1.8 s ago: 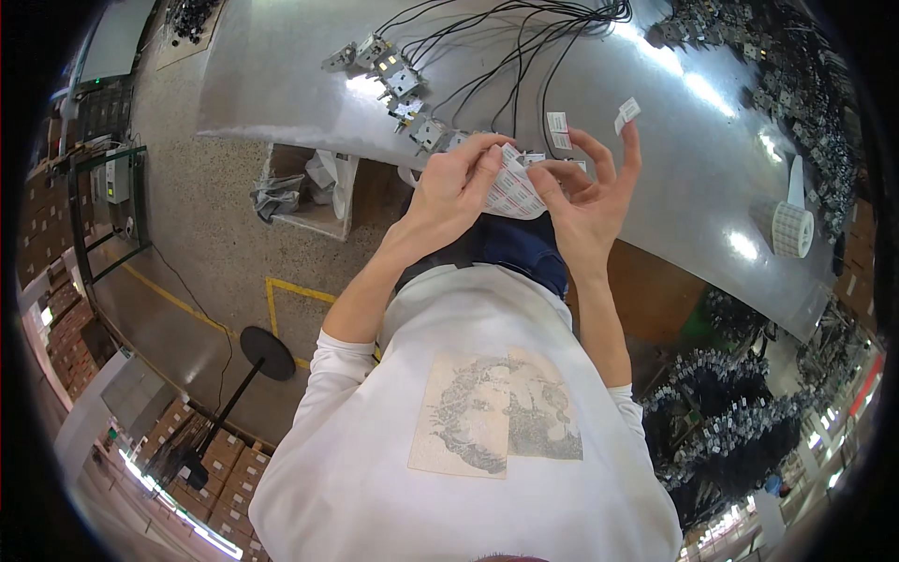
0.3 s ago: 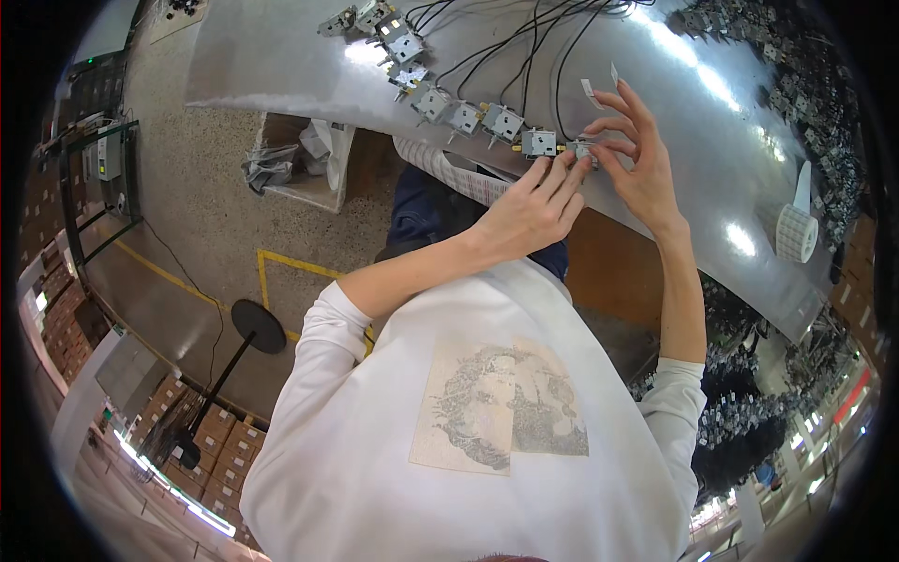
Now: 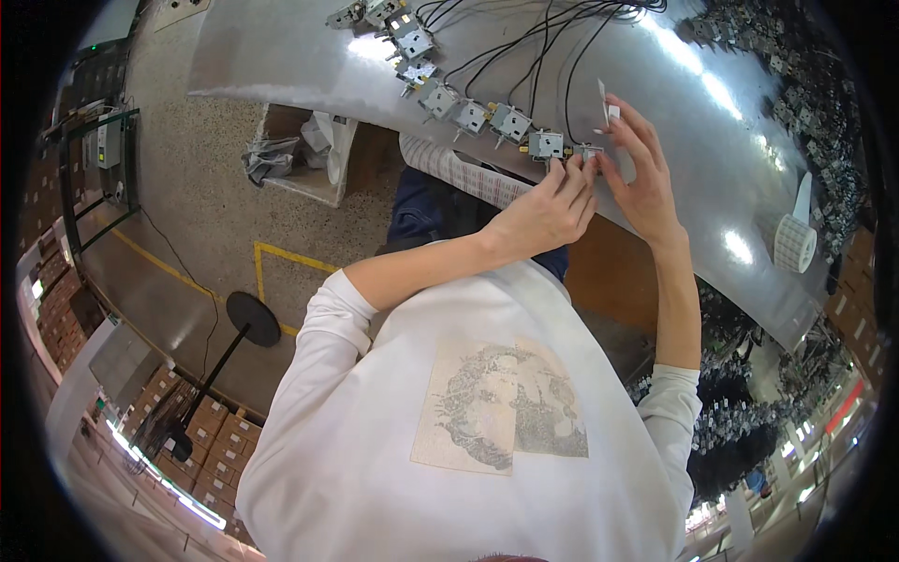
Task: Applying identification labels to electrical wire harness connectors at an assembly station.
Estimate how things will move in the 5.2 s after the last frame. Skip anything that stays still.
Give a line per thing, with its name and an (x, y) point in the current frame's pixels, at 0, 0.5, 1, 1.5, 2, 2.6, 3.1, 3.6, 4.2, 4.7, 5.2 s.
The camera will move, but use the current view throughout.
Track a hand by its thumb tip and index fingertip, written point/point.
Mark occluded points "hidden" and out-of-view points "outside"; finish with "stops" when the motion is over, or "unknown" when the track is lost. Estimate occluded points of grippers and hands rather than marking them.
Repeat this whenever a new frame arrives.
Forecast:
white label backing strip: (461, 171) (439, 165) (444, 167) (423, 161) (426, 162) (401, 158) (402, 163) (385, 164) (391, 163) (388, 163) (395, 161)
small tied bundle of black wires with metal connectors: (506, 77) (504, 78) (504, 78) (508, 78) (510, 79) (508, 74) (502, 73) (509, 64) (514, 62) (519, 56) (538, 46)
small white label: (603, 91) (611, 60) (534, 121) (598, 65) (569, 53) (531, 39) (481, 52) (456, 95) hidden hidden hidden
small white label: (612, 112) (563, 82) (550, 130) hidden hidden hidden hidden hidden hidden hidden hidden
left hand: (574, 202)/(574, 181) (542, 205)/(526, 190) (542, 200)/(535, 179) (508, 187)/(497, 176) (510, 175)/(500, 159) (482, 179)/(467, 171) (485, 175)/(468, 163) (465, 154)/(447, 156) (479, 144)/(461, 137) (486, 151)/(467, 147) (497, 151)/(482, 142)
right hand: (603, 154)/(612, 98) (566, 140)/(612, 66) (564, 153)/(540, 118) (533, 127)/(600, 77) (549, 124)/(601, 73) (481, 114)/(528, 51) (474, 103)/(502, 53) (458, 102)/(471, 97) (447, 37)/(459, 28) (440, 32)/(450, 25) (469, 19)/outside

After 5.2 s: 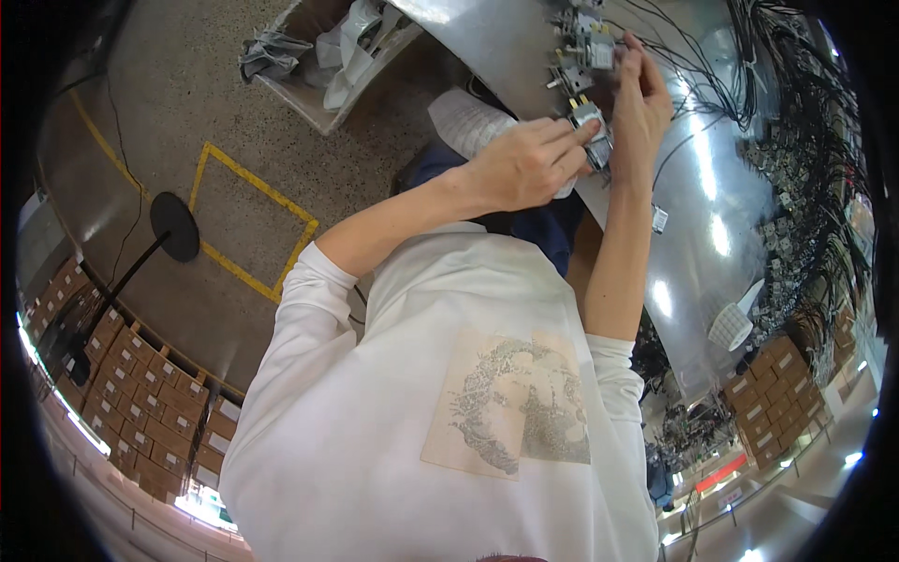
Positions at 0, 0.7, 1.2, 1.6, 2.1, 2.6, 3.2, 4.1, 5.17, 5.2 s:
white label backing strip: (472, 125) (505, 138) (583, 187) (571, 182) (594, 187) (598, 199) (591, 194) (568, 203) (528, 186) (531, 187)
small tied bundle of black wires with metal connectors: (643, 98) (682, 126) stops
left hand: (582, 171)/(572, 155) (588, 206)/(586, 197) (629, 149)/(603, 142) (600, 165)/(596, 147) (636, 133)/(631, 123) (629, 146)/(627, 131) (630, 146)/(617, 136) (618, 178)/(583, 160) (564, 180)/(549, 166) (564, 182)/(549, 168)
right hand: (625, 49)/(634, 35) (644, 176)/(676, 153) (605, 190)/(611, 184) (607, 184)/(604, 176) (652, 193)/(656, 185) (669, 194)/(704, 183) (660, 187)/(713, 184) (730, 226)/(772, 252) (649, 182)/(730, 195) (643, 179)/(724, 191)

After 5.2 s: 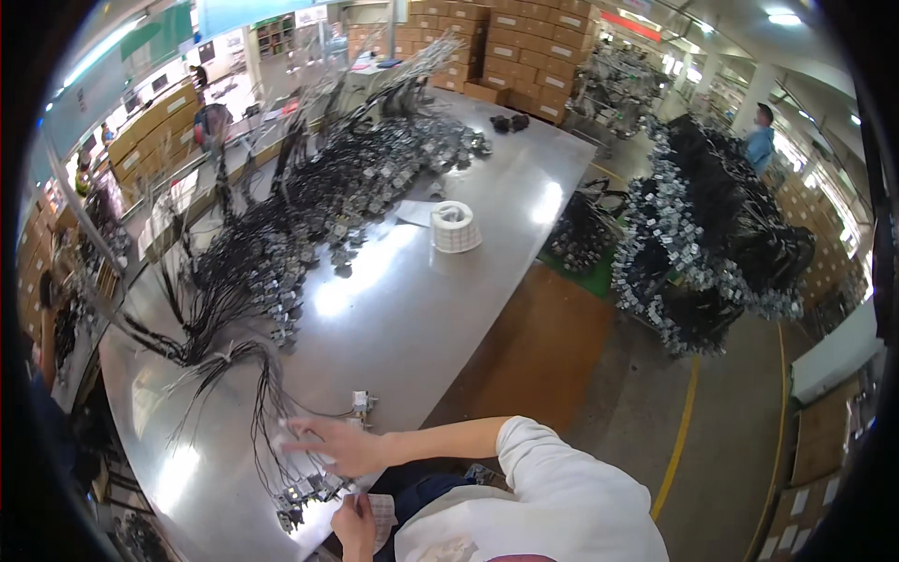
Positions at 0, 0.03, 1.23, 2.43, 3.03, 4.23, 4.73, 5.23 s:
white label backing strip: (377, 517) (377, 514) hidden (341, 539) (349, 539) (350, 538) (350, 538) (356, 533)
small tied bundle of black wires with metal connectors: (285, 421) (285, 421) (285, 421) (309, 441) (310, 441) (322, 444) stops
small white label: hidden hidden hidden (297, 426) (272, 458) (298, 431) (303, 431) (322, 477)
left hand: (365, 496)/(361, 503) (367, 495)/(363, 502) (392, 496)/(391, 497) (368, 499)/(356, 500) (365, 500)/(355, 500) (376, 501)/(371, 501) (376, 495)/(369, 498) (379, 492)/(369, 490)
right hand: (327, 464)/(284, 439) (328, 466)/(283, 448) (331, 487)/(283, 492) (337, 476)/(300, 431) (313, 492)/(269, 464) (340, 470)/(298, 437) (342, 470)/(304, 438) (343, 474)/(320, 484)

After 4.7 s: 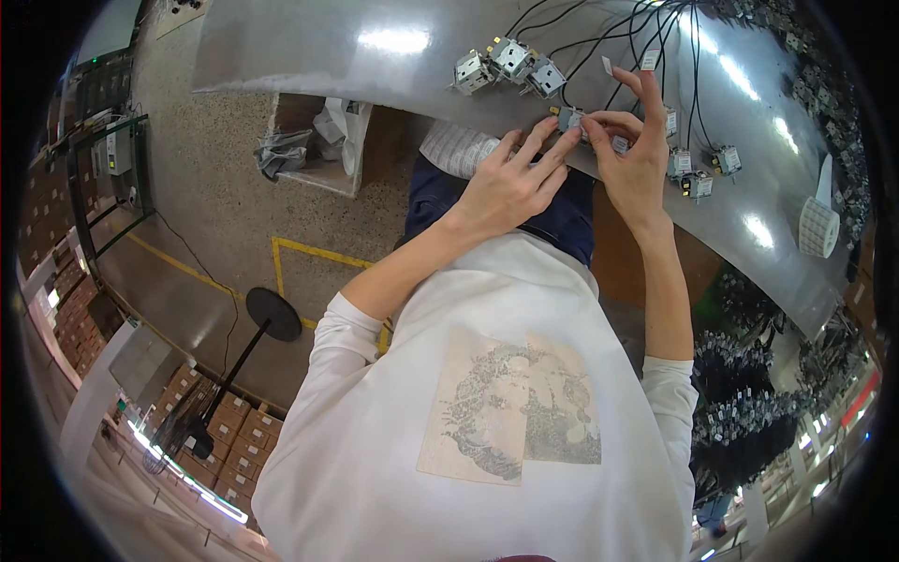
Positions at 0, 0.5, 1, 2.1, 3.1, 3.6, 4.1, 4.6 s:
white label backing strip: (458, 149) (467, 151) (442, 144) (447, 143) (529, 171) (556, 170) (475, 156) (477, 156)
small tied bundle of black wires with metal connectors: (611, 77) (608, 76) (603, 69) (618, 62) (662, 53) (666, 54) (669, 79) (655, 90)
small white label: (649, 59) (577, 98) hidden hidden hidden hidden hidden hidden
left hand: (557, 173)/(549, 164) (559, 173)/(557, 156) (532, 138)/(525, 127) (538, 139)/(543, 116) (510, 157)/(517, 146) (550, 164)/(550, 158) (567, 185)/(566, 176) (580, 198)/(586, 181)
right hand: (591, 121)/(642, 63) (589, 125)/(576, 105) (564, 76)/(649, 38) (566, 69)/(616, 18) (546, 128)/(499, 89) (604, 155)/(570, 113) (639, 156)/(650, 137) (647, 160)/(657, 155)

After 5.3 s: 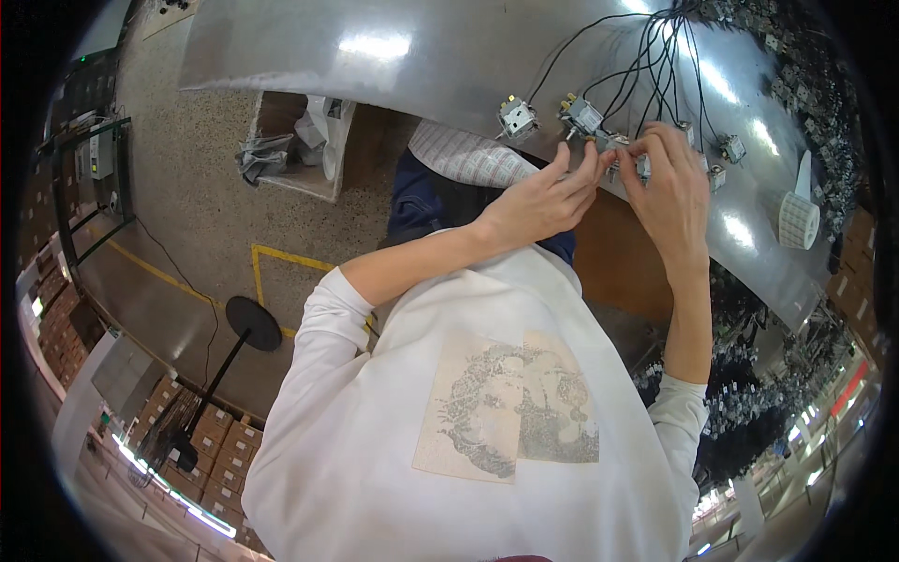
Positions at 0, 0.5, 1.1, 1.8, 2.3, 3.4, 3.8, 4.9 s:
white label backing strip: (466, 157) (451, 155) (420, 138) (419, 141) (413, 140) (471, 171) (427, 165) (383, 160)
small tied bundle of black wires with metal connectors: (632, 91) (634, 93) (627, 95) (618, 91) (626, 78) (581, 40) outside hidden
left hand: (572, 193)/(586, 167) (548, 208)/(550, 190) (513, 186)/(514, 173) (511, 186)/(520, 172) (493, 183)/(496, 167) (467, 160)/(466, 152) (401, 160)/(414, 155) (350, 160)/(366, 160)
right hand: (633, 152)/(644, 150) (553, 133)/(559, 124) (526, 101)/(539, 100) (528, 104)/(532, 72) (666, 86)/(689, 60) (578, 14)/(574, 26) (502, 50)/(497, 32) unknown

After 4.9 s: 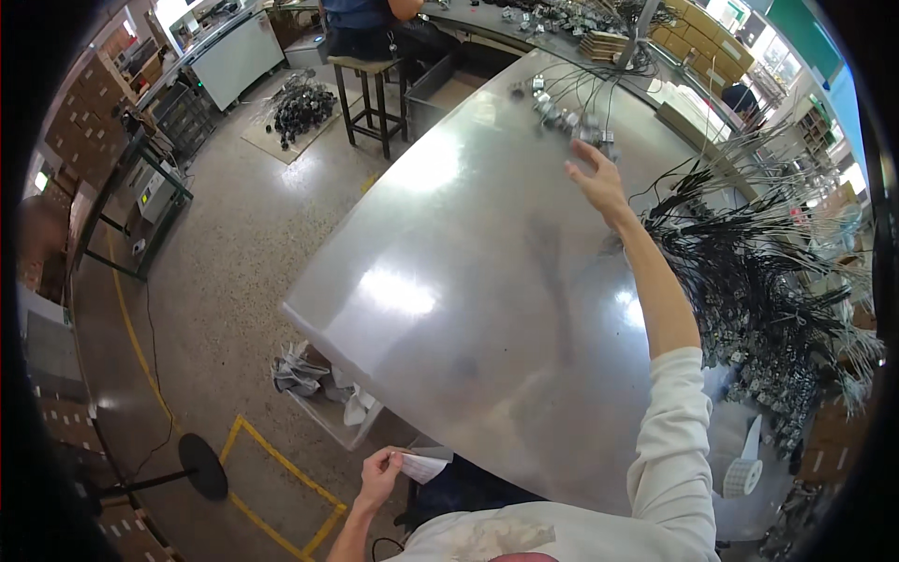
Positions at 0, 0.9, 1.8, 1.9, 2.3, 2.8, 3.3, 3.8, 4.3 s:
white label backing strip: (424, 462) (413, 463) (415, 459) (416, 460) (412, 463) (429, 478) (586, 556) (684, 476) (738, 467)
large bundle of black wire harnesses: (667, 239) (655, 240) (728, 303) (746, 317) (745, 350) (743, 387) (720, 383) (728, 390) (745, 411)
left hand: (400, 454)/(410, 456) (397, 445)/(390, 458) (393, 445)/(392, 456) (394, 444)/(392, 456) (389, 445)/(386, 457) (396, 453)/(401, 458) (660, 491)/(637, 496) (762, 406)/(754, 423) (809, 400)/(799, 419)
right hand: (565, 166)/(575, 142) (627, 209)/(659, 215) (782, 286)/(756, 291) (809, 296)/(785, 294) (813, 319)/(791, 320) (795, 397)/(792, 402) (779, 411)/(776, 382) (770, 439)/(775, 403) (799, 441)/(798, 432)

